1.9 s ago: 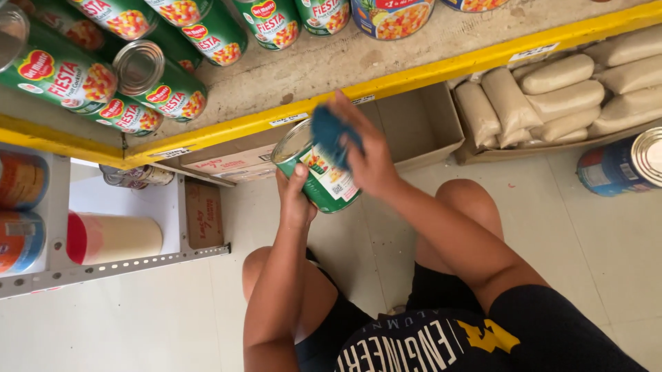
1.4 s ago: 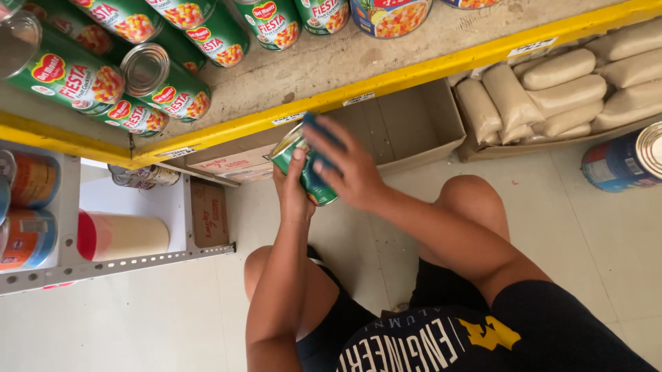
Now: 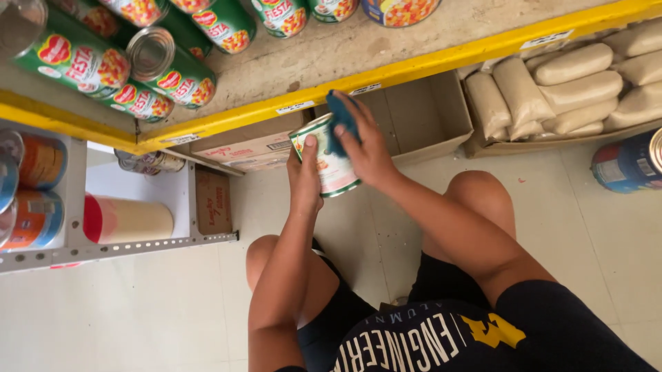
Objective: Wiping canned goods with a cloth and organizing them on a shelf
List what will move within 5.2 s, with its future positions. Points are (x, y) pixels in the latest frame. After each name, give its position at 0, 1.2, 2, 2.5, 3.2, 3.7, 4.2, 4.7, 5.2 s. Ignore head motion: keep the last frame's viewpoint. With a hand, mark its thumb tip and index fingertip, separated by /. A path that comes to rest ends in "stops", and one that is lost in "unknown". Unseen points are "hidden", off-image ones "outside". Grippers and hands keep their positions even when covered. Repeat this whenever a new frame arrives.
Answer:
blue cloth: (342, 119) (347, 114) (329, 146) (347, 144) (316, 164) (321, 157) (344, 149) (314, 166) (333, 173)
green Fiesta fruit can: (326, 157) (332, 162) (326, 174) (319, 161) (294, 140) (273, 140) (266, 155) (306, 153) (311, 152)
left hand: (308, 137)/(311, 139) (306, 139)/(314, 139) (310, 138)/(312, 134) (271, 140)/(295, 123) (249, 136)/(277, 125) (222, 138)/(257, 122) (231, 162)/(225, 110) (339, 178)/(282, 116) (338, 165)/(277, 116)
right hand: (339, 128)/(334, 107) (346, 123)/(339, 104) (321, 164)/(318, 127) (347, 137)/(341, 153) (310, 187)/(306, 162) (319, 183)/(312, 150) (345, 158)/(342, 142) (319, 182)/(303, 164) (332, 178)/(332, 165)

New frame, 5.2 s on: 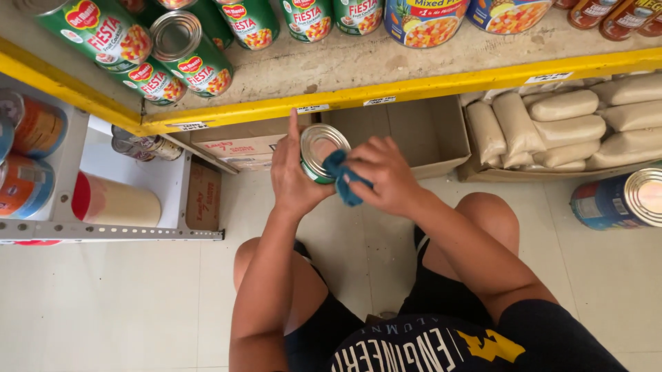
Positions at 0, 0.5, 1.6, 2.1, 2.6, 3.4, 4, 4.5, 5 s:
blue cloth: (343, 176) (367, 140) (345, 183) (328, 180) (355, 204) (423, 146) (417, 140) stops
green Fiesta fruit can: (324, 153) (332, 164) (313, 146) (297, 139) (340, 157) outside outside outside outside
left hand: (347, 169)/(297, 112) (353, 182)/(300, 116) (285, 141)/(279, 118) (247, 135)/(273, 120) (335, 178)/(301, 116) outside outside outside outside
right hand: (343, 181)/(343, 167) (367, 140)/(367, 134) (359, 154)/(347, 163) (326, 205)/(326, 177) (373, 135)/(343, 151) (419, 134)/(411, 123) (415, 130)/(407, 115) (410, 133)/(403, 120) (412, 133)/(406, 122)

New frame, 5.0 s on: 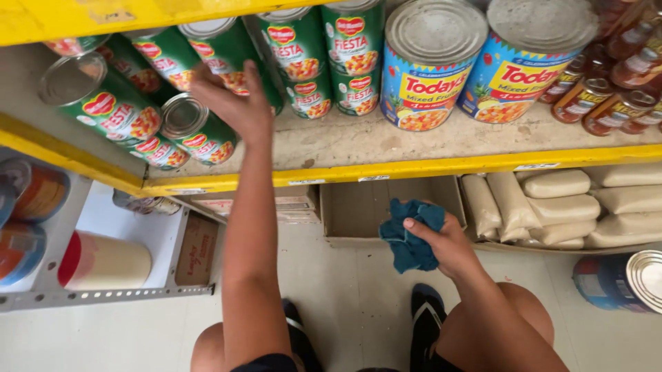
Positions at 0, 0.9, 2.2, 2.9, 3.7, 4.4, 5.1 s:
blue cloth: (411, 234) (404, 232) (341, 251) (371, 232) (360, 258) (332, 258) (368, 226)
green Fiesta fruit can: (225, 52) (222, 51) (321, 236) (335, 247) (303, 237) (306, 230) (299, 229)
left hand: (254, 62)/(211, 60) (257, 62)/(188, 55) (334, 265)/(304, 224) (336, 271)/(326, 229) (318, 243)/(314, 227) (323, 244)/(309, 221) (316, 252)/(281, 219)
right hand: (409, 224)/(405, 209) (401, 220)/(395, 208) (343, 263)/(339, 247) (367, 242)/(361, 218) (350, 239)/(357, 250) (325, 259)/(327, 234) (363, 220)/(373, 195)

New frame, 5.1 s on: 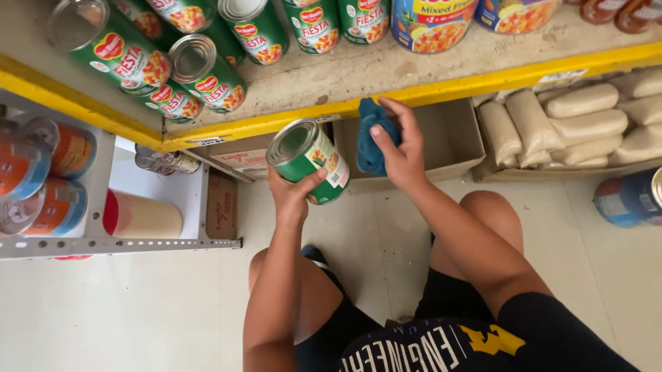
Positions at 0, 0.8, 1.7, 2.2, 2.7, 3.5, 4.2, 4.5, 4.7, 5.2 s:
blue cloth: (374, 136) (352, 133) (340, 218) (359, 145) (328, 170) (358, 146) (369, 149) (350, 177) (358, 166) (376, 159)
green Fiesta fruit can: (309, 161) (341, 178) (338, 176) (333, 175) (337, 185) (343, 181) (347, 182) (337, 180) (346, 186) (327, 172)
left hand: (328, 171)/(292, 146) (321, 167)/(331, 160) (319, 166)/(327, 158) (312, 155)/(312, 153) (306, 156)/(333, 159) (302, 149)/(333, 155) (324, 156)/(324, 160) (312, 146)/(330, 152) (323, 153)/(339, 152) (281, 153)/(314, 150)
right hand: (369, 130)/(377, 105) (358, 133)/(354, 123) (360, 151)/(348, 157) (354, 142)/(352, 137) (330, 186)/(320, 161) (359, 154)/(354, 135) (369, 146)/(365, 149) (342, 195)/(339, 167) (342, 204)/(334, 175) (385, 145)/(386, 165)

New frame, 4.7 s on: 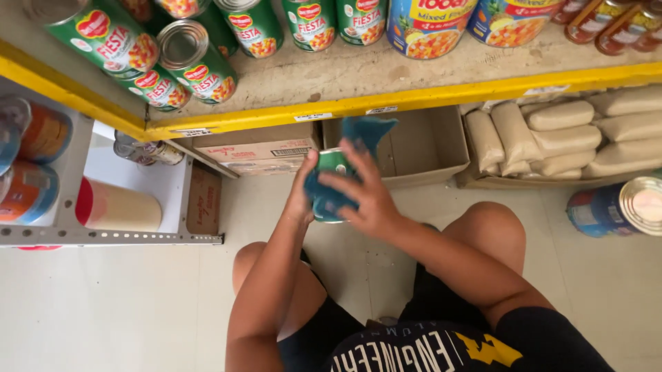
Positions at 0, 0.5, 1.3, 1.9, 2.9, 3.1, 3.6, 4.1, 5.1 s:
blue cloth: (346, 165) (365, 158) (360, 143) (368, 145) (661, 83) hidden hidden hidden (354, 114)
green Fiesta fruit can: (333, 185) (314, 171) (341, 183) (346, 179) (321, 173) (306, 159) (289, 149) (288, 145) (309, 159)
left hand: (310, 151)/(326, 151) (266, 150)/(301, 147) (304, 151)/(327, 156) (311, 151)/(332, 160) (274, 154)/(307, 153) (252, 149)/(290, 140) (237, 144)/(276, 130) (236, 141)/(274, 126) (246, 150)/(292, 119)
right hand: (330, 204)/(322, 174) (373, 145)/(374, 165) (361, 146)/(354, 154) (362, 145)/(359, 150) (490, 97)/(493, 95) (489, 93)/(493, 87) (503, 108)/(509, 94) (526, 84)/(541, 59) (351, 96)/(355, 84)

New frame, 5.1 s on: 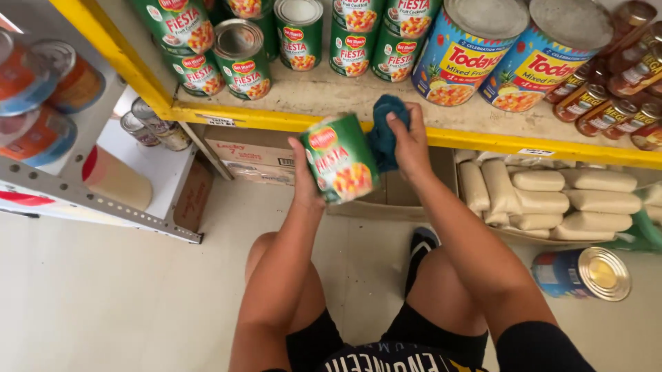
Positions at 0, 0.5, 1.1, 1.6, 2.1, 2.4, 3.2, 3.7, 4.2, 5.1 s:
blue cloth: (387, 129) (346, 159) (350, 175) (351, 171) (350, 170) (356, 175) (358, 149) (337, 201) (364, 161) (392, 167)
green Fiesta fruit can: (338, 159) (323, 146) (324, 148) (325, 146) (310, 144) (310, 141) (307, 141) (309, 141) (346, 156) (380, 196)
left hand: (286, 137)/(330, 121) (289, 134)/(323, 130) (288, 135)/(318, 131) (287, 131)/(318, 131) (271, 129)/(303, 125) (269, 132)/(306, 125) (267, 129)/(303, 124) (270, 132)/(296, 124) (338, 150)/(320, 123) (393, 213)/(371, 142)
right hand: (388, 112)/(393, 104) (336, 185)/(335, 167) (335, 195)/(336, 178) (337, 192)/(328, 183) (352, 180)/(352, 164) (353, 172)/(353, 157) (366, 165)/(357, 147) (334, 194)/(334, 186) (354, 174)/(348, 142) (390, 166)/(393, 156)

